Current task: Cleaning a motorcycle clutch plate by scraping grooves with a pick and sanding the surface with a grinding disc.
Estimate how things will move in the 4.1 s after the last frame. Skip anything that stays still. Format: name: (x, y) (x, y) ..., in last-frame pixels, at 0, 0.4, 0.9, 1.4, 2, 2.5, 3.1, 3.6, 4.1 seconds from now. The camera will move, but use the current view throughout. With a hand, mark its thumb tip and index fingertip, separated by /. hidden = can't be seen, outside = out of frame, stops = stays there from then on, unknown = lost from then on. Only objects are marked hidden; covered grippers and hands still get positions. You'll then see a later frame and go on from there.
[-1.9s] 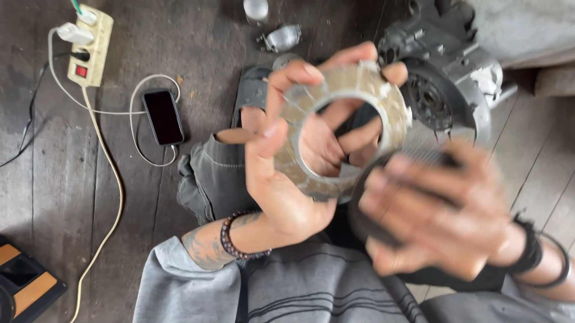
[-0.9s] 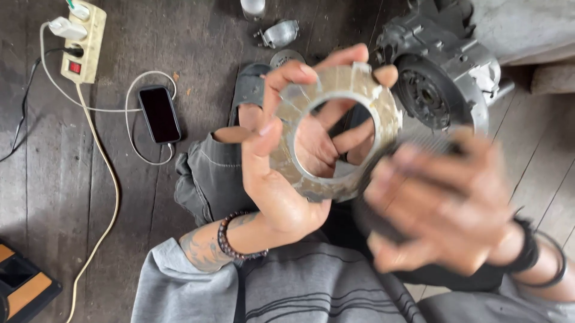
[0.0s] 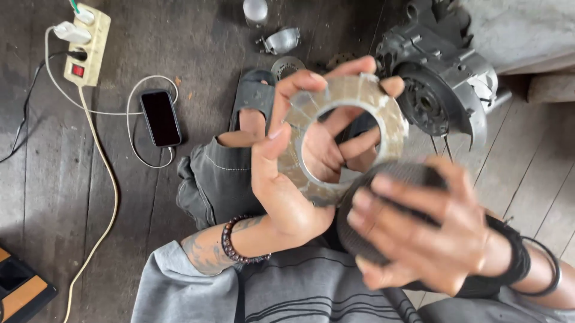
ring-shaped clutch plate: (341, 141) (341, 137) (342, 143) (352, 161) (336, 138) (339, 134) (331, 124) (350, 137) (349, 149)
dark grinding disc: (397, 214) (417, 198) (423, 202) (541, 170) (408, 196) (440, 192) (400, 166) (426, 188) (418, 204)
left hand: (294, 134)/(317, 86) (286, 129)/(312, 84) (291, 136)/(317, 88) (289, 152)/(327, 107) (307, 159)/(315, 89) (288, 157)/(309, 90) (281, 148)/(297, 73) (313, 156)/(355, 60) (333, 135)/(385, 82)
right hand: (358, 256)/(352, 216) (367, 232)/(371, 192) (375, 237)/(377, 206) (504, 240)/(536, 148) (367, 234)/(355, 203) (403, 223)/(391, 188) (363, 185)/(378, 154) (377, 221)/(385, 187) (382, 236)/(380, 205)

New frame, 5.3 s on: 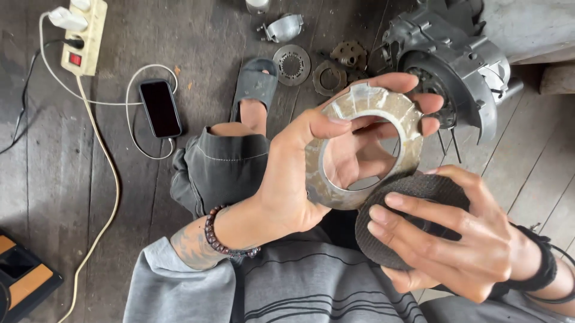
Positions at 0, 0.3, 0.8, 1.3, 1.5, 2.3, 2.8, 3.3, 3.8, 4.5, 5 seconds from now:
ring-shaped clutch plate: (362, 148) (361, 145) (361, 150) (360, 143) (357, 139) (347, 155) (348, 145) (352, 146) stops
dark grinding disc: (415, 222) (435, 203) (454, 200) (428, 209) (430, 201) (417, 214) (429, 195) (439, 184) (431, 192) (424, 199) (409, 214)
left hand: (342, 128)/(412, 81) (336, 128)/(406, 76) (334, 130)/(403, 80) (334, 130)/(396, 75) (322, 135)/(384, 62) (314, 215)/(329, 129) (311, 199)/(326, 103) (314, 188)/(328, 100) (307, 174)/(333, 86) (310, 168)/(336, 84) (307, 167)/(340, 84)
right hand: (380, 249)/(376, 221) (390, 228)/(391, 201) (404, 244)/(409, 199) (382, 241)/(385, 207) (384, 231)/(389, 198) (371, 249)/(379, 212) (380, 226)/(388, 185) (384, 215)/(401, 180) (381, 224)/(388, 192) (373, 231)/(379, 198) (364, 244)/(368, 213)

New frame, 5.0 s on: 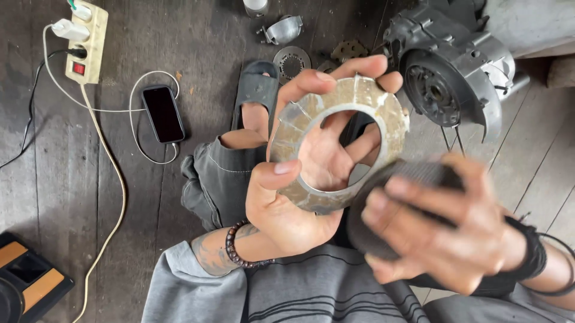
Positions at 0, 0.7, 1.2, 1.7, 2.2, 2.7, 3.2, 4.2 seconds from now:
dark grinding disc: (409, 213) (407, 212) (428, 186) (426, 189) (458, 163) (414, 207) (404, 209) (425, 192)
left hand: (293, 172)/(325, 84) (306, 172)/(323, 83) (303, 170)/(318, 80) (303, 174)/(314, 81) (277, 183)/(331, 82) (288, 153)/(315, 102) (289, 154)/(308, 104) (286, 158)/(304, 105)
right hand: (364, 244)/(366, 213) (365, 254)/(365, 215) (382, 217)/(384, 186) (373, 237)/(384, 190) (402, 211)/(418, 162) (371, 246)/(371, 206) (365, 250)/(365, 211) (377, 238)/(385, 192)

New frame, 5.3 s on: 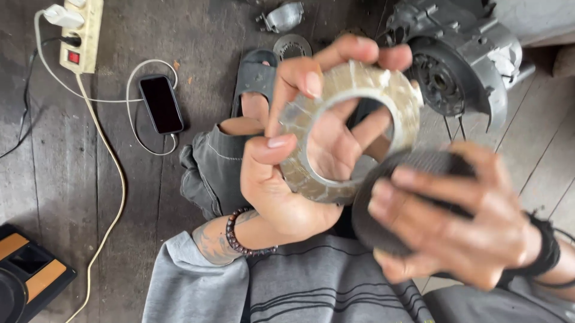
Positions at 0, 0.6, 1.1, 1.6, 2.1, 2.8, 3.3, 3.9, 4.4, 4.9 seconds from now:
ring-shaped clutch plate: (349, 135) (350, 138) (344, 139) (347, 141) (347, 142) (340, 138) (340, 139) (342, 136) (352, 151) (348, 155)
dark grinding disc: (416, 205) (438, 180) (423, 200) (420, 207) (412, 210) (422, 204) (417, 208) (434, 180) (516, 142) (540, 153)
left hand: (290, 146)/(313, 95) (293, 144)/(318, 94) (286, 146)/(310, 97) (284, 145)/(314, 99) (290, 149)/(312, 100) (281, 145)/(299, 95) (280, 145)/(302, 97) (281, 147)/(301, 95) (283, 153)/(306, 106) (278, 174)/(315, 118)
right hand: (374, 238)/(376, 207) (391, 215)/(396, 178) (379, 233)/(385, 199) (376, 245)/(378, 209) (366, 255)/(370, 211) (375, 239)/(381, 203) (372, 247)/(378, 207) (380, 224)/(391, 183) (440, 205)/(471, 143) (491, 228)/(530, 140)

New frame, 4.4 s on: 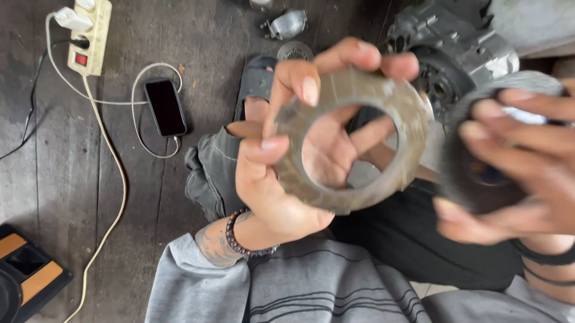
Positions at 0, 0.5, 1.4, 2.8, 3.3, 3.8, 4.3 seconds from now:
ring-shaped clutch plate: (350, 143) (346, 145) (354, 148) (359, 157) (353, 155) (341, 111) (313, 100)
dark grinding disc: (505, 144) (528, 156) (434, 198) (487, 161) (469, 198) (475, 179) (458, 202)
left hand: (284, 144)/(307, 100) (280, 163)/(316, 110) (300, 145)/(335, 99) (290, 136)/(349, 96) (304, 111)/(363, 51) (227, 136)/outside (213, 74)/outside
right hand: (434, 205)/(463, 144) (484, 230)/(518, 143) (392, 217)/(392, 194) (430, 209)/(449, 156) (537, 254)/(418, 174) (453, 190)/(386, 128) (514, 264)/(394, 184)

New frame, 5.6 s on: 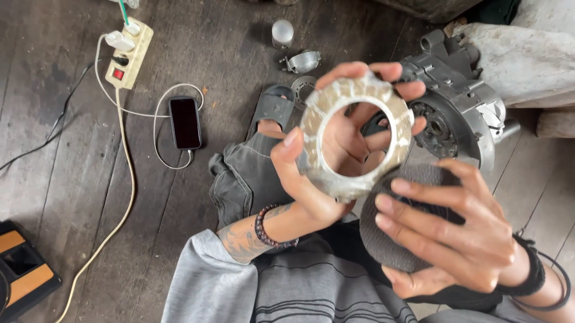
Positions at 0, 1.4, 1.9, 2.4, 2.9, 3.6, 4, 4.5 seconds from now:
ring-shaped clutch plate: (355, 138) (362, 142) (351, 135) (348, 135) (352, 138) (356, 140) (355, 140) (365, 145)
dark grinding disc: (415, 218) (419, 208) (420, 190) (422, 184) (422, 199) (414, 208) (420, 192) (417, 203)
left hand: (298, 135)/(357, 65) (314, 151)/(367, 76) (302, 151)/(351, 71) (300, 150)/(343, 73) (301, 147)/(345, 69) (307, 150)/(350, 72) (310, 152)/(350, 75) (316, 148)/(370, 76)
right hand: (384, 255)/(383, 216) (387, 247)/(390, 209) (386, 243)/(389, 201) (384, 239)/(387, 196) (390, 237)/(395, 196) (385, 243)/(391, 200) stops

